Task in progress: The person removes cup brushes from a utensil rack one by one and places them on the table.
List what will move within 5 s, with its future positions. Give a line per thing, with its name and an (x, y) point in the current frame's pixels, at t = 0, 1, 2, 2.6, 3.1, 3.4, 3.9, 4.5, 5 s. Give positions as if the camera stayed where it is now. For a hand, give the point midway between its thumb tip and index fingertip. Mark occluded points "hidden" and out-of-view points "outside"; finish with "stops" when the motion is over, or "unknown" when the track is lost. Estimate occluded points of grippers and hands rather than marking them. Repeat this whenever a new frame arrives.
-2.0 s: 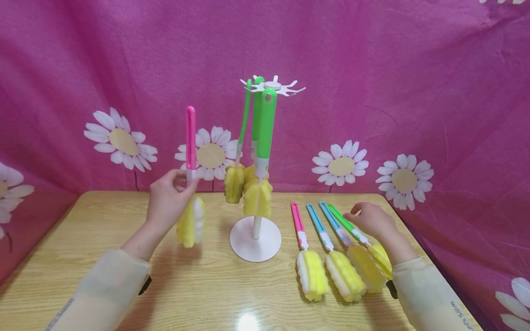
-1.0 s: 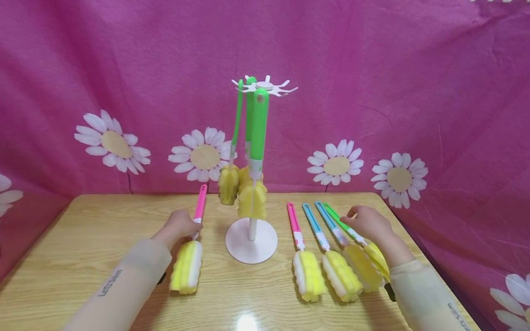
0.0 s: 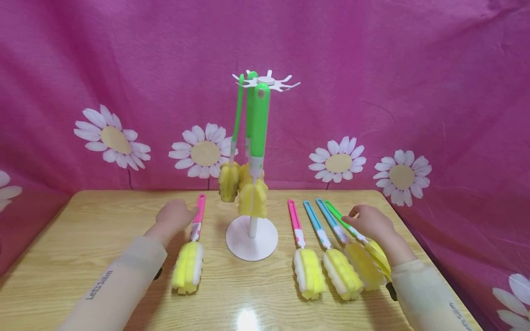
green-handled sponge brush: (258, 154) (258, 154) (260, 153) (246, 150) (209, 150) (190, 163) (167, 196) (164, 228) (167, 239)
left hand: (199, 214) (249, 168) (260, 174) (249, 174) (216, 176) (197, 181) (174, 203) (173, 228) (174, 239)

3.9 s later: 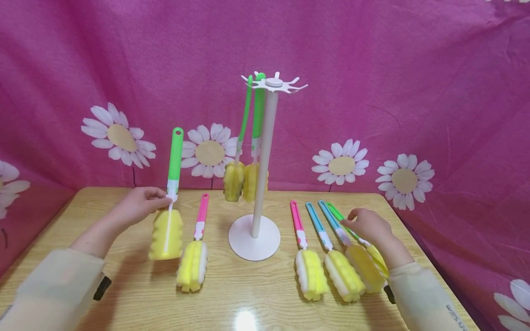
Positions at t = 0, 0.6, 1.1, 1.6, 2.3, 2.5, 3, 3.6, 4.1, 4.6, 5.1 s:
green-handled sponge brush: (172, 194) (168, 226) (170, 237) (170, 239) stops
green-handled sponge brush: (240, 142) (240, 142) (240, 142) (240, 142) (240, 142) (240, 142) (240, 142) (240, 141) (238, 142) (232, 141) (225, 137)
left hand: (179, 201) (176, 226) (178, 237) unknown

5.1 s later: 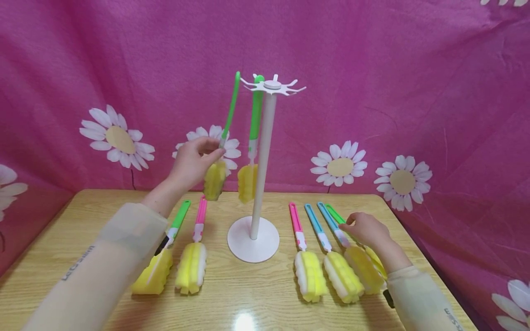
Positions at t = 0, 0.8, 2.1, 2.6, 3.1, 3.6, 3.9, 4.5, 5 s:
green-handled sponge brush: (224, 139) (183, 167) hidden hidden (143, 244) stops
left hand: (228, 148) (191, 171) unknown

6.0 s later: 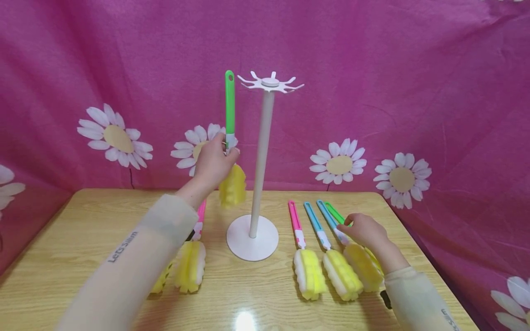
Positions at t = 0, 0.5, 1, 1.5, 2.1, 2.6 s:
green-handled sponge brush: (231, 140) (220, 168) (215, 215) (217, 237) (220, 245) (221, 247)
left hand: (239, 148) (227, 164) (221, 196) (224, 219) (224, 231) (228, 235)

